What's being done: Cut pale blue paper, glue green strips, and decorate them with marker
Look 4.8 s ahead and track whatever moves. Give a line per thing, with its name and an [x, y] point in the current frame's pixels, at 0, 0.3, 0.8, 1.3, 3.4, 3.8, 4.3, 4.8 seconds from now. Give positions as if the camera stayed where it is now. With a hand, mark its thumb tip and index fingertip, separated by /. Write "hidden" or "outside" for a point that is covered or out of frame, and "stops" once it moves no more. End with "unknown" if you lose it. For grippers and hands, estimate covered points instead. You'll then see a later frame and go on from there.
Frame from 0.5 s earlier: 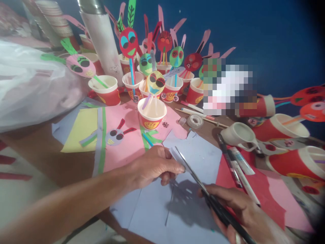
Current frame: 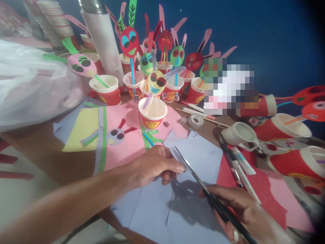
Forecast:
black-handled scissors: [207, 193] [207, 193] [209, 194] [210, 194] hidden [223, 168] stops
small pale blue paper strip: [176, 155] [175, 155] [176, 157] [176, 157] [179, 160] [195, 189] [188, 183] [190, 194]
left hand: [184, 170]/[179, 174] [186, 170]/[179, 174] [185, 171]/[179, 174] [186, 171]/[179, 174] [188, 173]/[183, 177] [205, 202]/[199, 202] [207, 193]/[192, 195] [193, 194]/[182, 203]
right hand: [219, 225]/[195, 196] [216, 231]/[195, 197] [217, 223]/[196, 198] [210, 220]/[197, 203] unknown

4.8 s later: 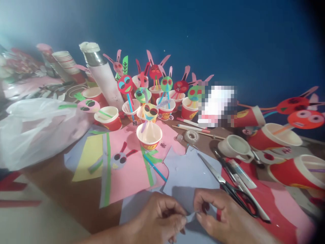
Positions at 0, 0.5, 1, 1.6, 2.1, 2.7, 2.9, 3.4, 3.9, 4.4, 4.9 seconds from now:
small pale blue paper strip: [190, 218] [185, 199] [175, 179] [177, 181] [171, 181] [164, 200] [162, 195] [122, 189] [121, 176] [134, 169] [144, 163]
long bright blue strip: [155, 169] [155, 169] [155, 169] [155, 169] [155, 169] [155, 169] [155, 169] [152, 166] [157, 199] [173, 225] [175, 234]
short green paper strip: [156, 160] [156, 160] [156, 160] [156, 160] [156, 160] [156, 160] [156, 160] [156, 160] [156, 160] [156, 160] [154, 167]
left hand: [192, 219]/[183, 228] [189, 205]/[179, 206] [182, 184]/[172, 192] [178, 183]/[173, 196] [177, 182]/[165, 193] [165, 190]/[170, 192] [168, 198]/[170, 194] [128, 196]/[128, 200] [132, 178]/[132, 182] [146, 158]/[149, 153] [144, 165]/[146, 166]
right hand: [200, 214]/[201, 218] [186, 190]/[190, 201] [175, 180]/[181, 187] [176, 176]/[182, 186] [178, 176]/[184, 186] [170, 192]/[173, 203] [167, 195]/[168, 206] [159, 171]/[159, 170] [170, 204]/[171, 211] [190, 228]/[182, 220] [189, 221]/[177, 211]

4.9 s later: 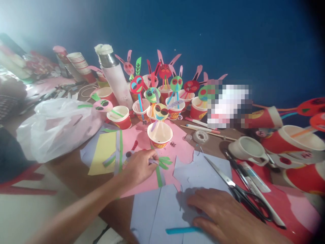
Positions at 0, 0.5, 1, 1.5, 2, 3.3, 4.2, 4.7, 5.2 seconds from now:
small pale blue paper strip: [153, 161] [150, 183] [144, 158] [149, 155] [141, 156] [132, 191] [141, 175] [143, 173] [145, 174]
short green paper strip: [163, 165] [157, 182] stops
left hand: [154, 163]/[156, 164] [153, 184]/[158, 186] [145, 156]/[149, 152] [146, 155]/[151, 155] [143, 157]/[146, 158] [146, 194]/[148, 193] [157, 173]/[153, 183] [160, 172]/[160, 175] [163, 175]/[160, 179]
right hand: [198, 219]/[187, 209] [171, 161]/[169, 161] [170, 160]/[170, 164] [171, 159]/[170, 160] [172, 158]/[171, 164] [171, 166]/[171, 172] [172, 151]/[171, 153] [175, 167]/[175, 174] [171, 176]/[165, 179]

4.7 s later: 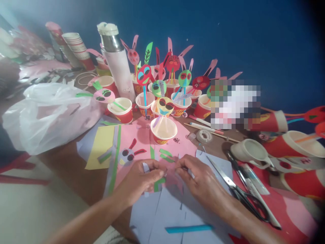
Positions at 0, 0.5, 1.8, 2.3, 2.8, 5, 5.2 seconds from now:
right hand: [180, 166]/[180, 173] [177, 175]/[170, 178] [213, 149]/[210, 152] [209, 148]/[208, 152] [212, 151]/[213, 158] [205, 146]/[205, 147] [207, 146]/[206, 148]

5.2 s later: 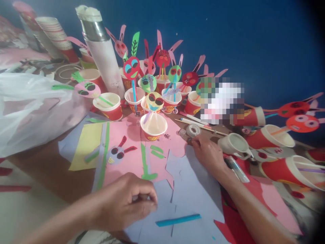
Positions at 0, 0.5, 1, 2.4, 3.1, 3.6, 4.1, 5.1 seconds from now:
small pale blue paper strip: hidden [153, 179] [158, 184] hidden [145, 207] hidden hidden hidden
short green paper strip: [150, 177] [150, 177] [150, 177] [150, 177] [150, 177] [150, 177] [148, 175] [169, 174]
left hand: [153, 203]/[152, 213] [174, 186]/[173, 168] [174, 190]/[169, 194] [89, 183]/[94, 176] [173, 218]/[170, 214] [93, 223]/[95, 226] unknown
right hand: [196, 141]/[195, 144] [183, 173]/[183, 181] [172, 176]/[176, 185] [183, 176]/[181, 175] [175, 202]/[176, 209] [168, 186]/[161, 191] [161, 174]/[156, 178] [179, 176]/[175, 177]

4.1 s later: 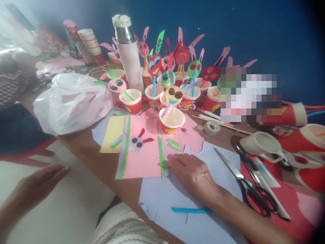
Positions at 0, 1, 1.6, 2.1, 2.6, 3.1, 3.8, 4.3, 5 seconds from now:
small pale blue paper strip: hidden hidden hidden [168, 168] [182, 165] [186, 160] [190, 168] [194, 176] [193, 175]
short green paper strip: [164, 164] [184, 165] [187, 161] [198, 156] [193, 167] [182, 184] [190, 170] [188, 186] [180, 185]
right hand: [177, 164]/[172, 167] [195, 167]/[190, 169] [195, 164]/[192, 166] [204, 156]/[202, 159] [199, 161]/[192, 164] [184, 176]/[180, 172] [195, 161]/[192, 164] [194, 151]/[191, 156] [176, 144]/[178, 146]

